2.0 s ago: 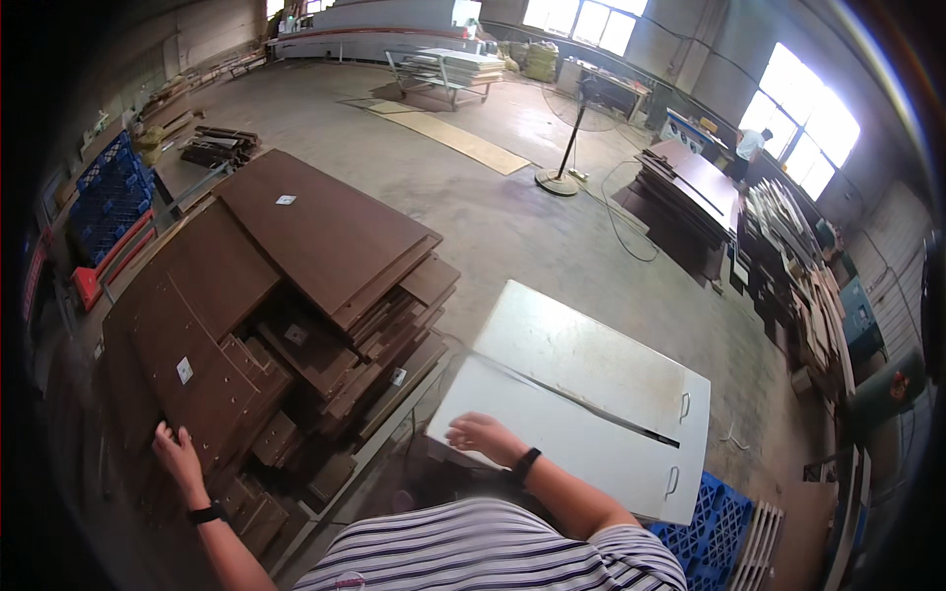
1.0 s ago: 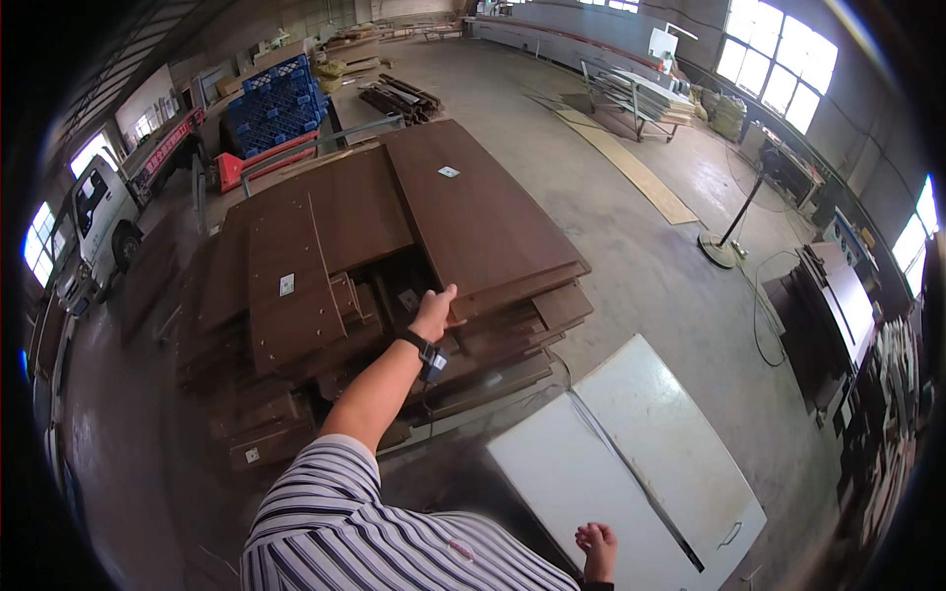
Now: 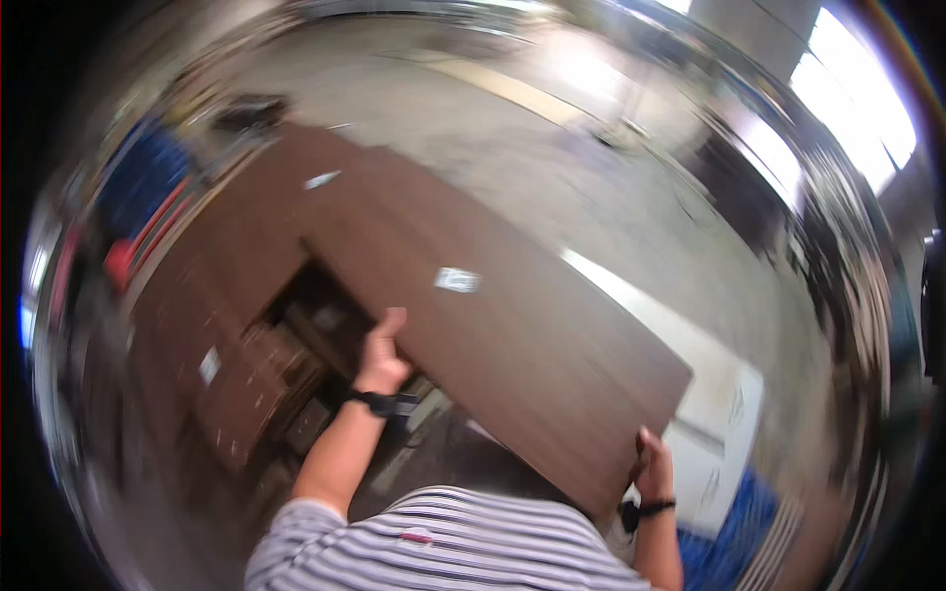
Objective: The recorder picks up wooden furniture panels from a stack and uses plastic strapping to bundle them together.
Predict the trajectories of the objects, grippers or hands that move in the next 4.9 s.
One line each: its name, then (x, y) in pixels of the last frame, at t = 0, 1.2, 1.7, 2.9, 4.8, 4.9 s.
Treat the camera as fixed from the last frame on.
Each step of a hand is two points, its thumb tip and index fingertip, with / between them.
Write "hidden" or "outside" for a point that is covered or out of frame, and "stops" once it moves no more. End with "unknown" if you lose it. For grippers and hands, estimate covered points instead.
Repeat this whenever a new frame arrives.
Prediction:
brown wooden panel bundle: (480, 303) (648, 490) (640, 477) (677, 468) (696, 464) (696, 464)
left hand: (398, 307)/(409, 302) (595, 455)/(573, 453) (596, 421)/(585, 423) (553, 376)/(526, 372) (668, 442)/(647, 449) (669, 445)/(648, 452)
right hand: (644, 428)/(635, 421) outside outside (741, 455)/(741, 462) (665, 586)/outside (668, 590)/outside

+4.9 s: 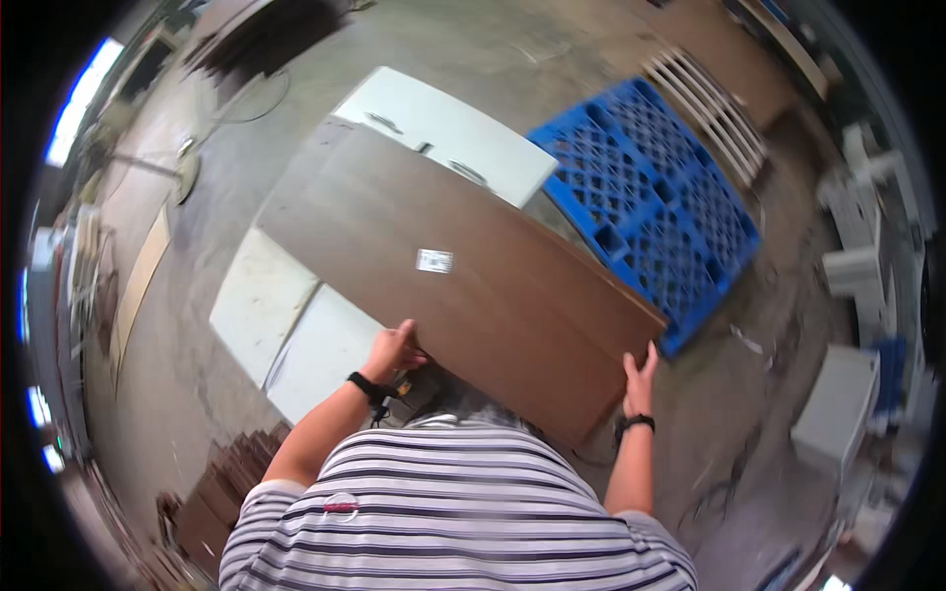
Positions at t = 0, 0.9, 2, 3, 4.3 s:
brown wooden panel bundle: (451, 278) (431, 243) (412, 245) stops
white plastic strap: (293, 332) (293, 332) (357, 266) (371, 172) (401, 179)
left hand: (408, 317)/(414, 338) (390, 304)/(387, 318) (279, 352)/(273, 321) (275, 299)/(281, 269) (296, 306)/(299, 284)
right hand: (631, 350)/(648, 337) (622, 274)/(625, 282) (358, 308)/(316, 283) outside (747, 566)/(749, 566)

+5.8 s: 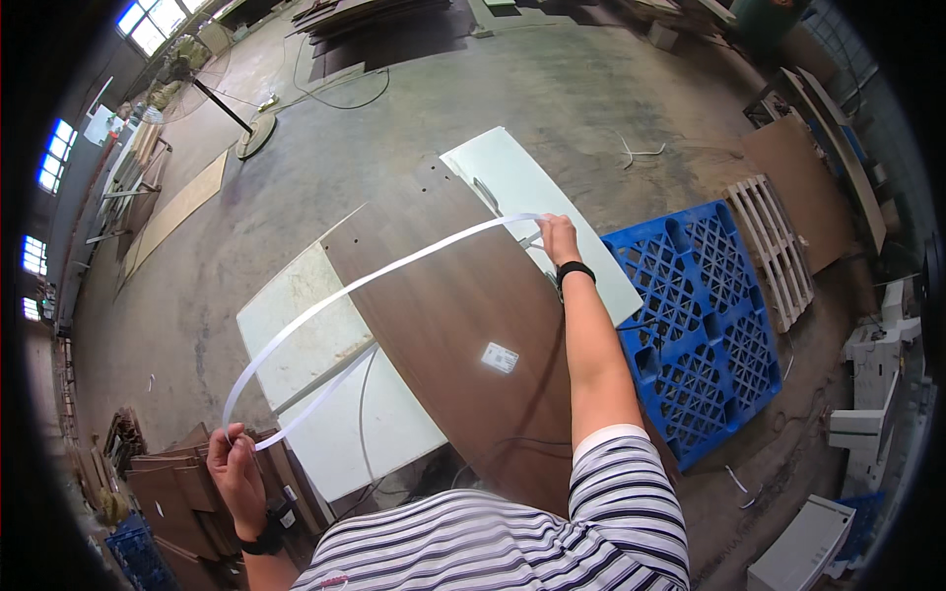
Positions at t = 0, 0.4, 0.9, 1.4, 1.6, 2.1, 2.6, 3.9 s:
brown wooden panel bundle: (476, 325) (476, 325) (476, 325) (476, 325) (508, 357) (507, 352) (510, 360) (447, 243)
white plastic strap: (370, 278) (398, 325) (437, 305) (437, 305) (437, 305) (437, 305) (437, 305) (335, 187)
left hand: (238, 438)/(237, 424) (253, 443)/(253, 431) (345, 374)/(335, 355) (385, 424)/(386, 409) (372, 438)/(371, 428) (378, 451)/(358, 428) (379, 451)/(358, 425) (278, 406)/(297, 400)
right hand: (536, 215)/(537, 217) (530, 235)/(548, 207) (657, 501)/(686, 489) (619, 524)/(625, 523) (609, 492)/(617, 490) (609, 491)/(604, 482) (601, 500)/(598, 496) (523, 383)/(524, 388)

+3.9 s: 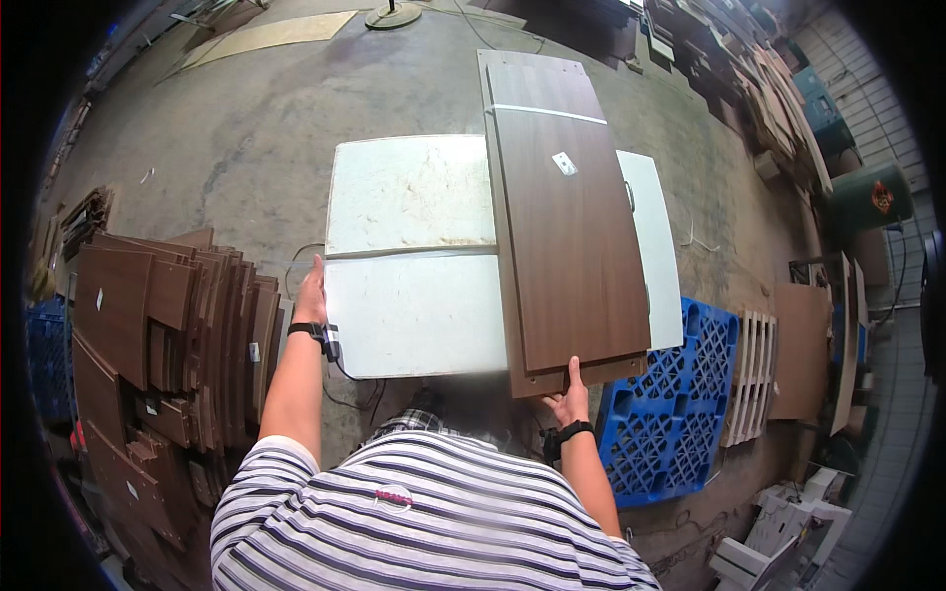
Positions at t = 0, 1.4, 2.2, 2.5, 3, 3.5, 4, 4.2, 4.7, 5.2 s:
brown wooden panel bundle: (569, 214) (562, 218) (548, 213) (544, 212) (547, 209) (543, 207) (545, 211) (543, 209) (555, 209) (491, 274)
white plastic strap: (547, 112) (551, 108) (551, 108) (551, 108) (551, 108) (551, 108) (551, 108) (551, 108) (555, 110) (542, 162)
white plastic strap: (406, 253) (617, 241) (663, 248) (663, 248) (663, 248) (663, 248) (663, 248) (663, 248) (635, 276) (530, 386)
left hand: (317, 254)/(334, 260) (405, 230)/(405, 205) (482, 345)/(481, 347) (482, 347)/(482, 350) (487, 360)/(492, 373) (483, 362)/(490, 369) (487, 366)/(489, 377) (487, 363)/(492, 370) (490, 356)/(496, 359) (333, 392)/(350, 381)
right hand: (578, 356)/(560, 362) (688, 245)/(678, 245) (624, 337)/(627, 334) (619, 335)/(625, 332) (619, 336)/(625, 341) (620, 332)/(626, 339) (621, 332)/(626, 342) (621, 330)/(627, 340) (628, 326)/(624, 333) (508, 443)/(501, 444)

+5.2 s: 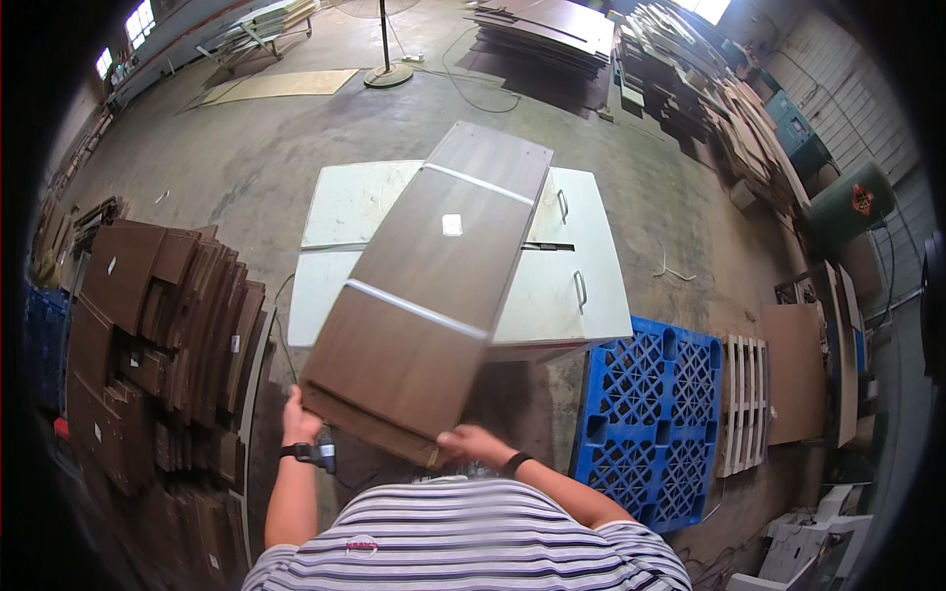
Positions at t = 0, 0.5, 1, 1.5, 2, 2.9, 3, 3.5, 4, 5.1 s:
brown wooden panel bundle: (436, 281) (383, 340) (449, 361) (553, 432) (641, 410) (663, 368) (660, 365) (657, 359) (650, 364) (669, 352)
white plastic strap: (479, 182) (418, 257) (520, 292) (661, 452) (707, 439) (718, 372) (718, 367) (715, 358) (712, 358) (707, 352)
white plastic strap: (417, 309) (347, 425) (359, 472) (592, 457) (721, 421) (701, 366) (698, 361) (678, 355) (667, 356) (660, 347)
left hand: (291, 381)/(309, 375) (227, 494)/(241, 485) (177, 444)/(189, 440) (394, 295)/(402, 280) (691, 321)/(683, 302) (630, 315)/(627, 305) (625, 310)/(622, 298) (607, 307)/(597, 300) (598, 313)/(587, 311) (643, 339)/(647, 326)
right hand: (443, 431)/(442, 440) (456, 295)/(448, 306) (547, 369)/(522, 361) (620, 488)/(596, 468) (643, 478)/(621, 469) (667, 408)/(655, 406) (665, 405)/(651, 403) (652, 399)/(639, 396) (644, 396)/(630, 392) (638, 487)/(630, 491)

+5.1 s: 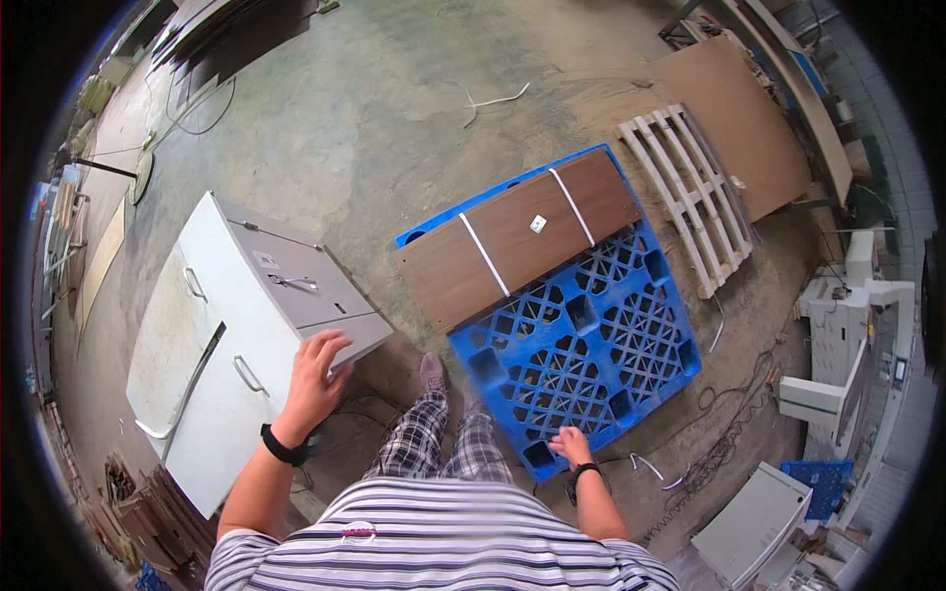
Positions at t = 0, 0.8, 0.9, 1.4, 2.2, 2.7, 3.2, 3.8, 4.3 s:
left hand: (352, 367)/(350, 339) (333, 394)/(323, 349) stops
right hand: (560, 424)/(557, 427) (564, 401)/(560, 403) (560, 406)/(557, 406) (542, 386)/(539, 391) (538, 408)/(535, 413) (503, 388)/(506, 393) (512, 387)/(519, 394) (519, 348)/(523, 348) (349, 429)/(357, 425)

